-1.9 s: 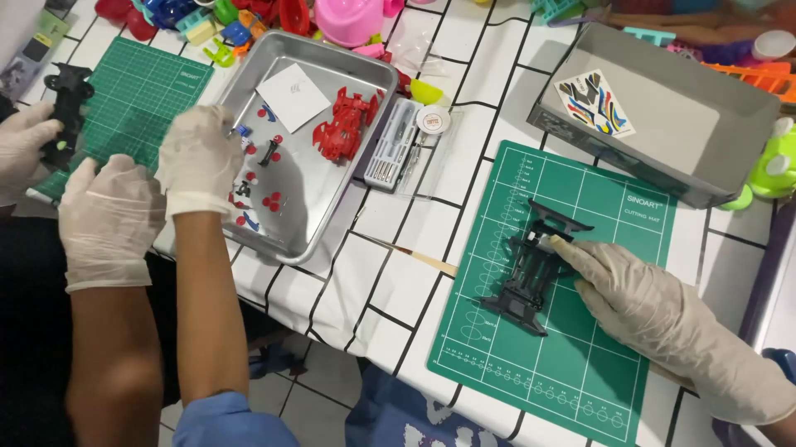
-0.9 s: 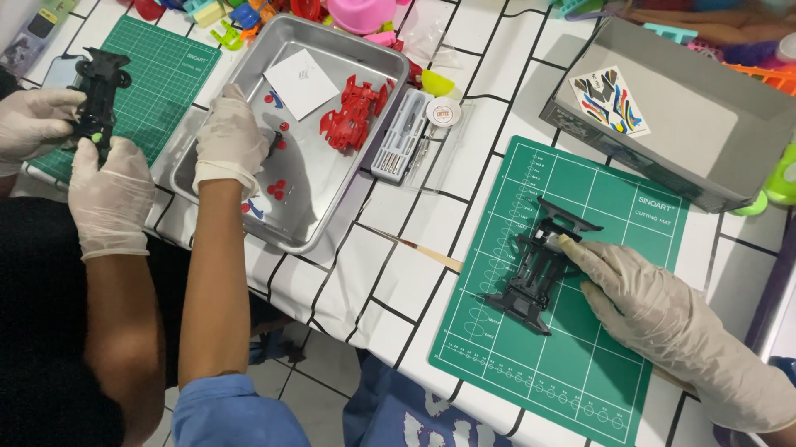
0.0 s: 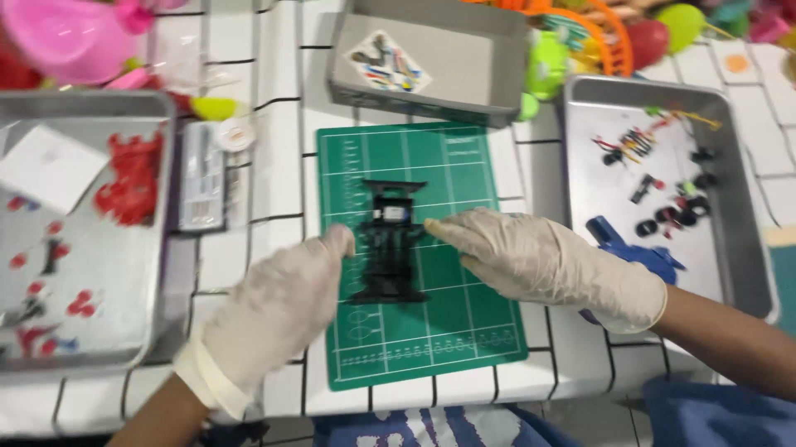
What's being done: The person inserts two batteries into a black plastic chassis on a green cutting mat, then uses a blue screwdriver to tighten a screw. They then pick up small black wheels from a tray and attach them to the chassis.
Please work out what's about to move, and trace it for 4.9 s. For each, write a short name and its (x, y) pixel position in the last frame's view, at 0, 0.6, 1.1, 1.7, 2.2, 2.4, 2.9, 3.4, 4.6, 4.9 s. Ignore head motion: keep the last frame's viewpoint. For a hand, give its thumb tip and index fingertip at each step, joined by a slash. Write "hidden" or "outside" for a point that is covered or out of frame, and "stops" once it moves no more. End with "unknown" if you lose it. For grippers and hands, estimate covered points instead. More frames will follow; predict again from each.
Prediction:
black plastic toy car chassis: (391, 242) (391, 242) (391, 242) (391, 242) (391, 242) (384, 250) (371, 246) (376, 244) (380, 246) (382, 246)
blue and white AA battery: hidden hidden (365, 263) (339, 255) (356, 310) (365, 320) hidden hidden (356, 282) (358, 281)
left hand: (322, 256)/(327, 237) (396, 264)/(393, 249) (386, 271)/(371, 249) (338, 232)/(341, 242) (390, 312)/(349, 261) (405, 316)/(350, 304) (374, 272)/(355, 257) (376, 284)/(368, 286) (368, 273)/(357, 280) (371, 276)/(358, 279)
right hand: (472, 248)/(428, 221) (712, 180)/(695, 154) (712, 204)/(699, 186) (681, 223)/(672, 203) (614, 282)/(612, 279) (488, 313)/(488, 296) (451, 289)/(444, 278) (400, 276)/(396, 264) (432, 278)/(414, 274) (434, 273)/(416, 274)

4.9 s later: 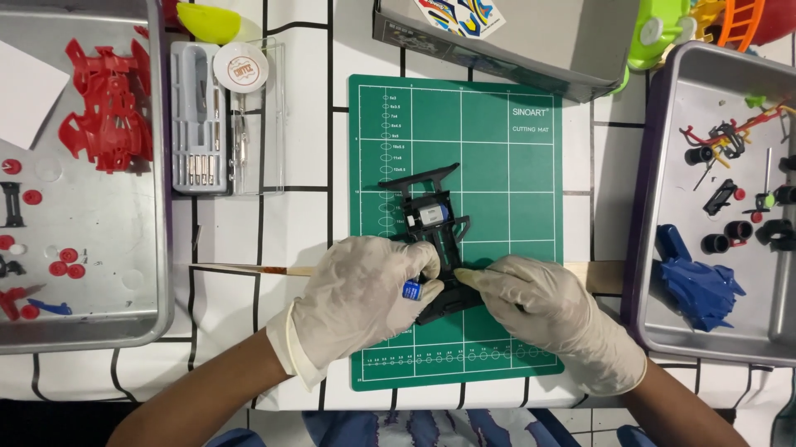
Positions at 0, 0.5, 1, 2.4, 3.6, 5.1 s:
blue and white AA battery: (410, 289) (418, 289) (395, 252) hidden (484, 377) (449, 248)
left hand: (426, 284)/(412, 288) (426, 287)/(414, 291) (436, 252)/(423, 235) (405, 244)/(419, 248) (467, 372)/(468, 332) (454, 322)/(403, 210)
right hand: (490, 279)/(469, 277) (484, 275)/(467, 278) (486, 276)/(469, 281) (502, 267)/(487, 257) (474, 383)/(491, 374) (449, 249)/(453, 220)

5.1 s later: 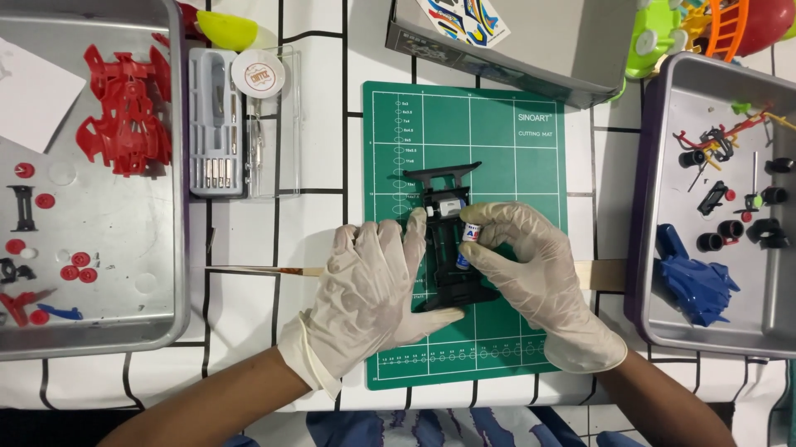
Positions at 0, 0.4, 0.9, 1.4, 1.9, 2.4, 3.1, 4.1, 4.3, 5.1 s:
blue and white AA battery: hidden hidden hidden hidden hidden hidden hidden (501, 380) (496, 379) (457, 322)
left hand: (467, 319)/(418, 210) (465, 319)/(417, 210) (463, 318)/(416, 211) (462, 320)/(416, 211) (465, 322)/(418, 211) (464, 323)/(416, 210) (422, 278)/(406, 210) (491, 396)/(482, 357) (495, 409)/(478, 379) (473, 359)/(440, 323)
right hand: (464, 247)/(467, 219) (459, 253)/(459, 214) (455, 251)/(463, 244) (467, 251)/(457, 233) (457, 257)/(462, 224) (457, 255)/(453, 230) (518, 249)/(515, 231) (523, 401)/(536, 380) (509, 381)/(522, 363) (475, 358)/(454, 308)

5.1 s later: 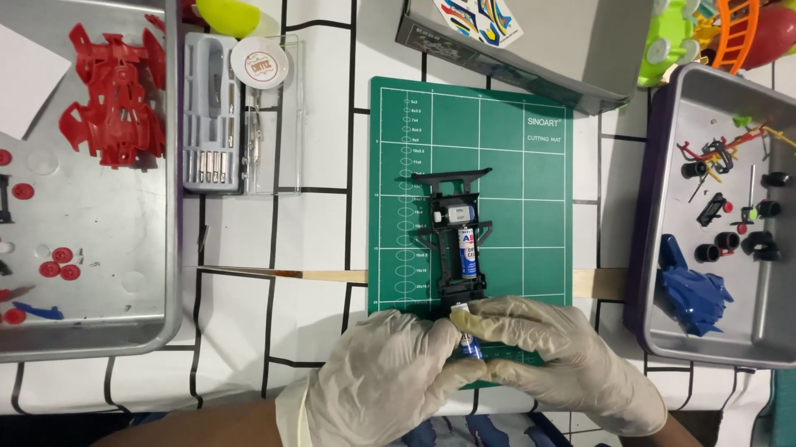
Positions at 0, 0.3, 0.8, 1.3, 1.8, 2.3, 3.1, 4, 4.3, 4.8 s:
black plastic toy car chassis: (456, 242) (456, 242) (461, 244) (467, 225) (474, 236) (496, 244) (504, 255) (507, 262) (497, 257) (502, 268)
blue and white AA battery: (468, 252) (468, 252) (469, 242) (479, 222) (487, 234) (504, 239) (503, 244) (501, 256) (493, 251) (499, 257)
blue and white AA battery: (468, 333) (474, 279) (455, 261) (470, 236) (485, 251) (516, 258) (529, 254) (529, 260) (520, 256) (527, 263)
left hand: (484, 371)/(449, 332) (444, 290)/(405, 292) (425, 246)/(427, 215) (445, 259)/(431, 230) (493, 262)/(494, 191) (513, 281)/(494, 235) (553, 282)/(529, 236) (543, 293)/(524, 265) (517, 290)/(507, 278) (529, 297)/(508, 290)
right hand: (488, 371)/(466, 318) (480, 302)/(473, 265) (462, 287)/(439, 252) (494, 269)/(481, 249) (493, 299)/(538, 231) (533, 267)/(564, 224) (517, 251)/(520, 223) (511, 265)/(516, 233) (510, 267)/(514, 233) (520, 260)/(509, 254)

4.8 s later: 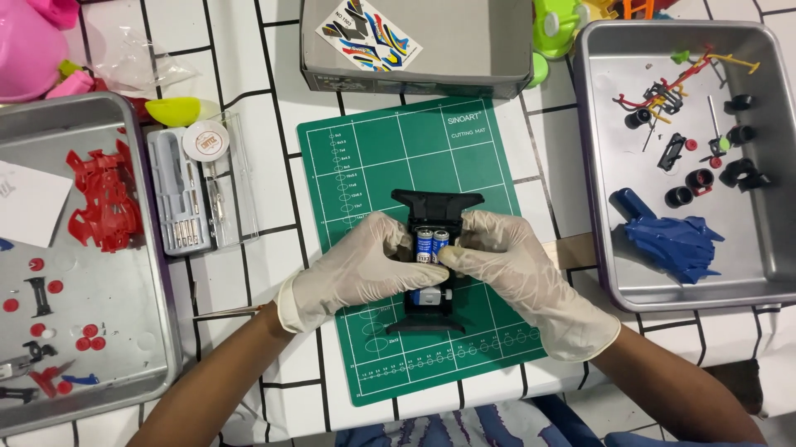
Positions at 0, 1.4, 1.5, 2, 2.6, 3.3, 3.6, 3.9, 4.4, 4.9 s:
blue-handled screwdriver: (634, 210) (634, 210) (634, 210) (661, 211) (566, 232) (509, 247) (508, 247) (506, 246) (503, 244) (507, 254)
left hand: (447, 281)/(433, 279) (443, 267)/(448, 245) (443, 268)/(447, 248) (439, 269)/(431, 269) (444, 267)/(429, 272) (444, 265)/(439, 254) (444, 262)/(437, 254) (447, 267)/(439, 252) (443, 270)/(442, 257) (445, 275)/(443, 265)
right hand: (429, 250)/(425, 247) (672, 260)/(674, 197) (674, 235)/(682, 201) (644, 202)/(654, 188) (570, 237)/(567, 218) (503, 239)/(513, 227) (494, 236)/(505, 224) (492, 235)/(502, 221) (489, 230)/(497, 218) (498, 253)/(512, 236)

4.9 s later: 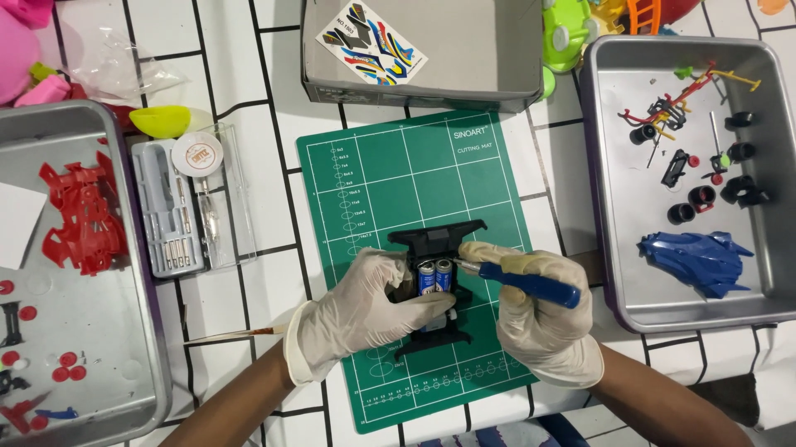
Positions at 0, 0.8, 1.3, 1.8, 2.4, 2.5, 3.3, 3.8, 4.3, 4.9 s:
left hand: (456, 306)/(453, 294) (423, 257)/(389, 301) (421, 260)/(388, 301) (424, 261)/(391, 303) (454, 282)/(421, 311) (453, 282)/(422, 311) (449, 284)/(436, 300) (450, 284)/(446, 291) (454, 291)/(447, 294) (447, 279)/(411, 310)

